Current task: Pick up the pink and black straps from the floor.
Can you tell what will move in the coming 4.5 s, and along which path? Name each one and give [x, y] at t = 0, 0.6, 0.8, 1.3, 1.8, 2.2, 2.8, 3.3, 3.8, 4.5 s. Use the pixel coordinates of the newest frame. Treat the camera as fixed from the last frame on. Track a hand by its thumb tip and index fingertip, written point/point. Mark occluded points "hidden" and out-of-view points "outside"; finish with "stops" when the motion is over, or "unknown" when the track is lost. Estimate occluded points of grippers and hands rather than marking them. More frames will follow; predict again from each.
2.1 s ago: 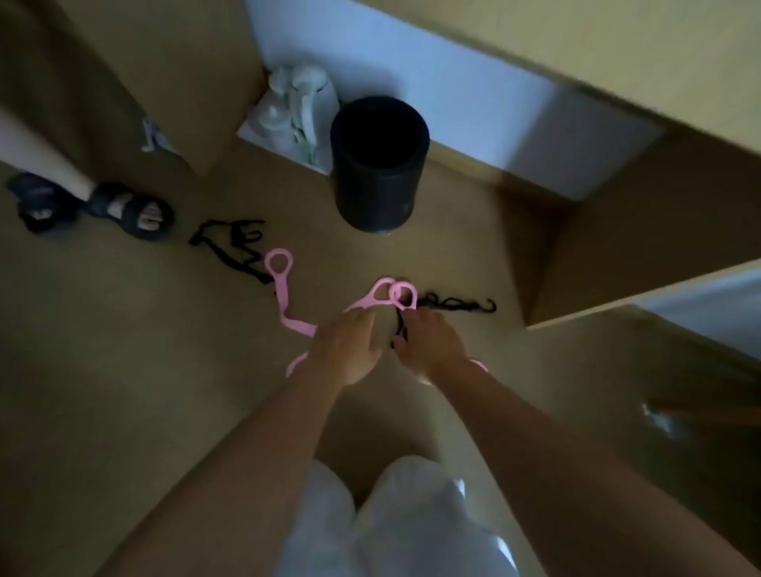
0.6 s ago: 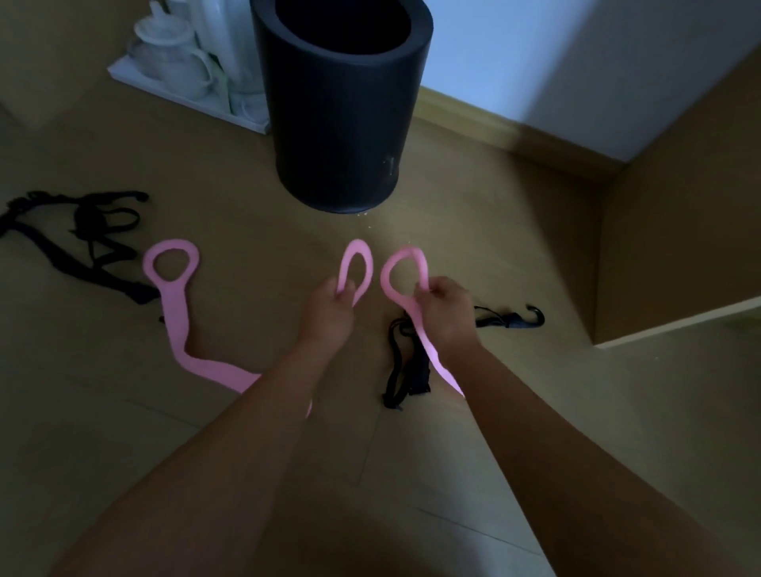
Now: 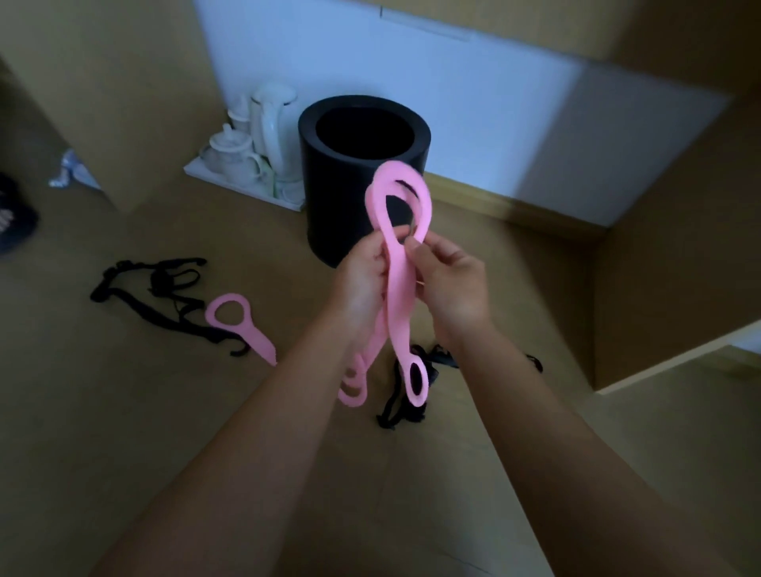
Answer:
pink strap with ring ends: [380, 315] [371, 270] [352, 296] [306, 340] [267, 366] [260, 389] [287, 388] [310, 356] [312, 340] [340, 343]
pink strap with ring ends: [401, 292] [374, 271] [354, 296] [307, 340] [268, 367] [261, 390] [288, 390] [312, 355] [313, 341] [341, 343]
pink strap with ring ends: [269, 356] [269, 356] [269, 356] [269, 356] [269, 356] [246, 347] [228, 311] [182, 374] [245, 380] [289, 360]
left hand: [399, 233]/[423, 237] [354, 200]/[373, 198] [323, 241]/[356, 243] [292, 280]/[304, 275] [253, 308]/[266, 308] [248, 332]/[253, 332] [280, 338]/[302, 343] [267, 305]/[305, 317] [223, 281]/[309, 282] [334, 278]/[358, 291]
right hand: [406, 241]/[398, 232] [364, 300]/[365, 301] [343, 308]/[339, 313] [313, 357]/[309, 366] [312, 346]/[309, 353] [295, 364]/[308, 369] [310, 284]/[314, 303] [309, 308]/[309, 332] [331, 375]/[335, 378] [323, 364]/[316, 347]

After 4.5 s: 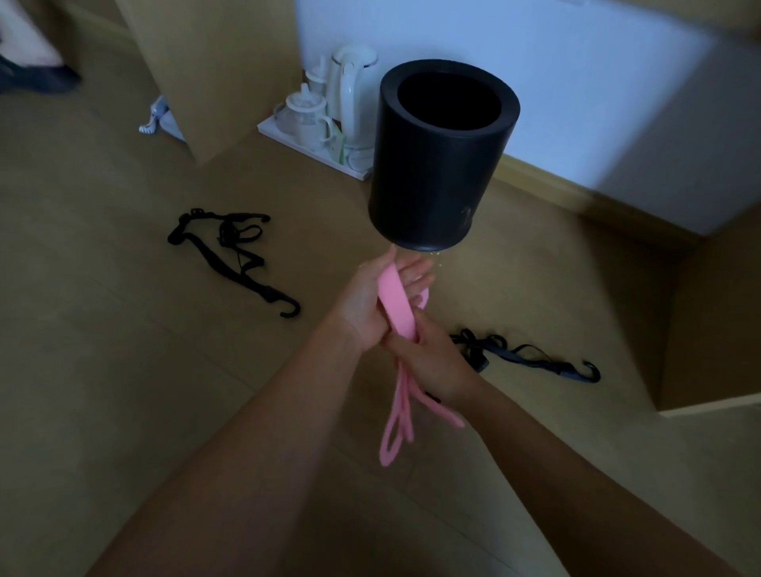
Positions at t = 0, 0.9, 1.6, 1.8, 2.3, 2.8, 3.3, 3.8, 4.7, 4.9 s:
pink strap with ring ends: [398, 314] [380, 368] [360, 360] [343, 347] [337, 342] [378, 376] [361, 347] [381, 357] [350, 348] [310, 351]
pink strap with ring ends: [400, 314] [382, 370] [363, 361] [345, 348] [339, 344] [379, 377] [362, 348] [382, 358] [351, 350] [313, 352]
pink strap with ring ends: [398, 309] [388, 355] [369, 358] [351, 347] [345, 348] [385, 382] [367, 356] [389, 365] [327, 342] [255, 329]
black strap with hooks: [493, 349] [461, 347] [421, 310] [414, 330] [423, 315] [426, 355] [390, 362] [399, 375] [367, 335] [314, 339]
left hand: [401, 247]/[423, 264] [410, 324]/[416, 333] [385, 316]/[389, 324] [350, 290]/[351, 296] [330, 286]/[333, 294] [396, 313]/[417, 343] [384, 300]/[389, 304] [427, 354]/[436, 337] [360, 269]/[391, 276] [328, 273]/[347, 285]
right hand: [379, 332]/[373, 315] [432, 388]/[441, 380] [453, 327]/[443, 319] [473, 354]/[470, 348] [512, 299]/[512, 303] [413, 310]/[412, 311] [389, 434]/[398, 444] [437, 287]/[414, 307] [350, 277]/[358, 252] [309, 261]/[293, 268]

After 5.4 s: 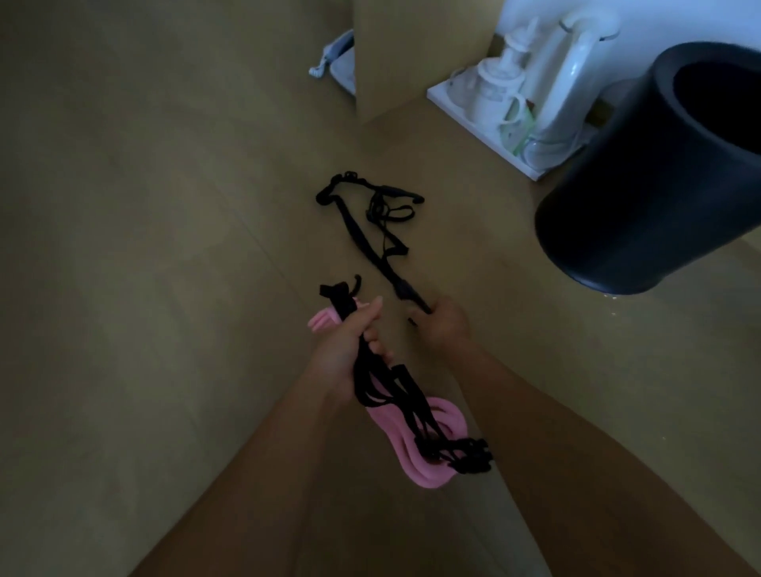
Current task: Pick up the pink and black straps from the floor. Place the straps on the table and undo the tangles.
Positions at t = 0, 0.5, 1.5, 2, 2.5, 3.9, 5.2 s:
pink strap with ring ends: [380, 404] [398, 385] [539, 391] [474, 406] [505, 318] hidden hidden
pink strap with ring ends: [383, 407] [400, 388] [539, 391] [475, 407] [504, 322] hidden hidden
pink strap with ring ends: [385, 404] [405, 388] [553, 396] [485, 409] [542, 308] hidden hidden
black strap with hooks: [392, 383] [439, 389] [611, 506] [569, 440] hidden hidden hidden
black strap with hooks: [372, 226] [428, 254] [636, 463] [587, 453] hidden hidden hidden
left hand: [385, 299]/[381, 318] [453, 273]/[445, 300] [719, 370]/[688, 463] [658, 354]/[621, 359] unknown
right hand: [408, 308]/[419, 318] [565, 240]/[562, 252] outside [654, 351]/[647, 363] outside unknown

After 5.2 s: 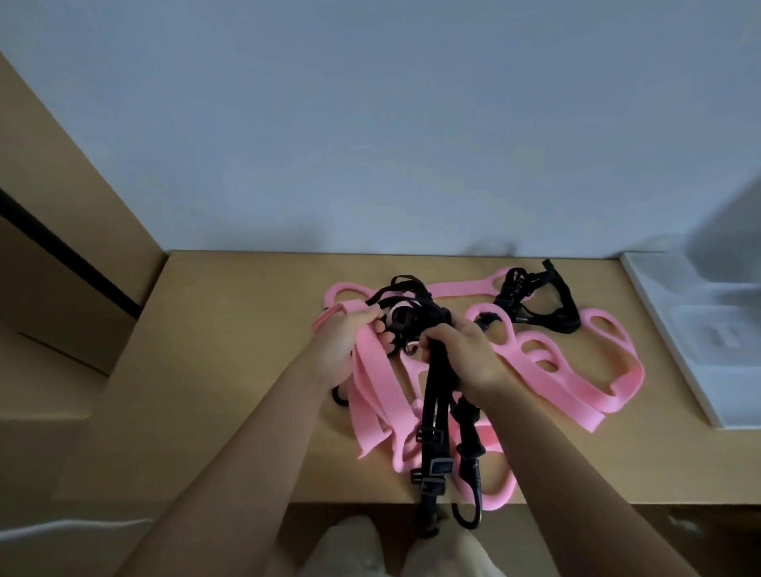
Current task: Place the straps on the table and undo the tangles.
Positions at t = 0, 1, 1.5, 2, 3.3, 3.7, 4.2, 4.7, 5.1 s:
pink strap with ring ends: [371, 375] [642, 356] [568, 405] hidden [554, 428] stops
pink strap with ring ends: [376, 375] [514, 351] [515, 406] hidden [524, 429] stops
pink strap with ring ends: [380, 372] [660, 356] [584, 406] hidden [581, 415] stops
black strap with hooks: [438, 387] [734, 322] [745, 353] outside [722, 295] [513, 256] [409, 324] [484, 333] [514, 333]
black strap with hooks: [449, 389] [744, 326] [757, 358] outside [732, 300] [518, 260] [418, 329] [492, 334] [521, 334]
left hand: [382, 309]/[385, 317] [671, 304]/[675, 330] [561, 374]/[553, 354] [628, 319]/[626, 336] [631, 201]/[688, 286] [500, 184]/[513, 194] [378, 259]/[380, 268] [510, 368]/[497, 365] [539, 348]/[526, 348]
right hand: [426, 338]/[423, 335] outside outside outside [699, 244]/[710, 246] [497, 298]/[499, 287] [476, 360]/[491, 317] [536, 350]/[524, 334] [568, 371]/[555, 361]

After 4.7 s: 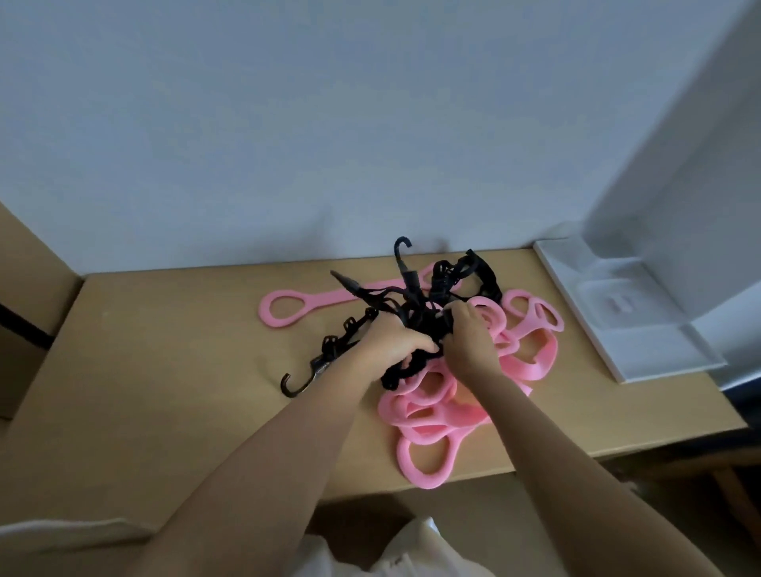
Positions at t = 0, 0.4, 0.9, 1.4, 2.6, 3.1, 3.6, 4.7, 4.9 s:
black strap with hooks: [408, 319] [438, 316] [452, 312] [457, 316] [460, 311] [410, 301] [254, 292] [172, 393] [183, 392]
black strap with hooks: [415, 319] [443, 316] [460, 312] [461, 317] [465, 312] [419, 305] [266, 300] [181, 395] [194, 394]
pink strap with ring ends: [526, 366] [526, 366] [526, 366] [528, 351] stops
left hand: [434, 348]/[422, 347] [458, 327]/[448, 329] [470, 320]/[453, 328] [473, 331]/[454, 335] [474, 318]/[459, 324] [421, 269]/[414, 278] [285, 232]/[267, 238] [161, 308]/[155, 325] [181, 322]/[159, 326]
right hand: [458, 331]/[448, 318] [488, 346]/[477, 338] [506, 342]/[500, 352] [533, 333]/[533, 345] [551, 333]/[539, 328] [448, 330]/[457, 352] [315, 275]/[324, 264] [228, 306]/[213, 306] [243, 314]/[239, 316]

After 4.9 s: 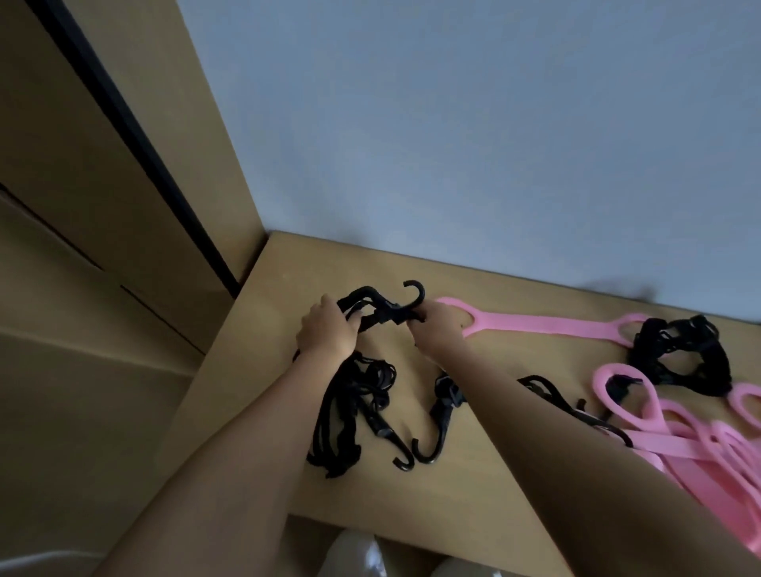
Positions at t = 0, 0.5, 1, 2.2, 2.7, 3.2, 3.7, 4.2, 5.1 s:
black strap with hooks: [345, 381] [317, 353] stops
black strap with hooks: [354, 387] [293, 374] stops
black strap with hooks: [499, 390] [473, 385] [486, 380] [400, 390] [369, 374] [358, 387] stops
black strap with hooks: [678, 355] [678, 355] [678, 355] [678, 355] [678, 355] [678, 355] [685, 341] [729, 301] [652, 313]
pink strap with ring ends: [731, 450] [731, 450] [731, 450] [731, 450] [731, 450] [748, 479] [683, 467] [673, 444] [714, 456]
left hand: [357, 309]/[332, 304] [458, 348]/[466, 322] [596, 430]/[598, 396] [401, 405]/[396, 375] [421, 360]/[412, 346] [622, 365]/[609, 357] [667, 362]/[659, 337] [741, 321]/[741, 311] [656, 307]/[666, 308]
right hand: [417, 317]/[408, 316] [498, 344]/[479, 337] [641, 439]/[615, 430] [460, 414]/[445, 372] [463, 393]/[454, 361] [642, 387]/[629, 382] [690, 375]/[667, 338] [697, 340]/[691, 342] [639, 373]/[657, 382]

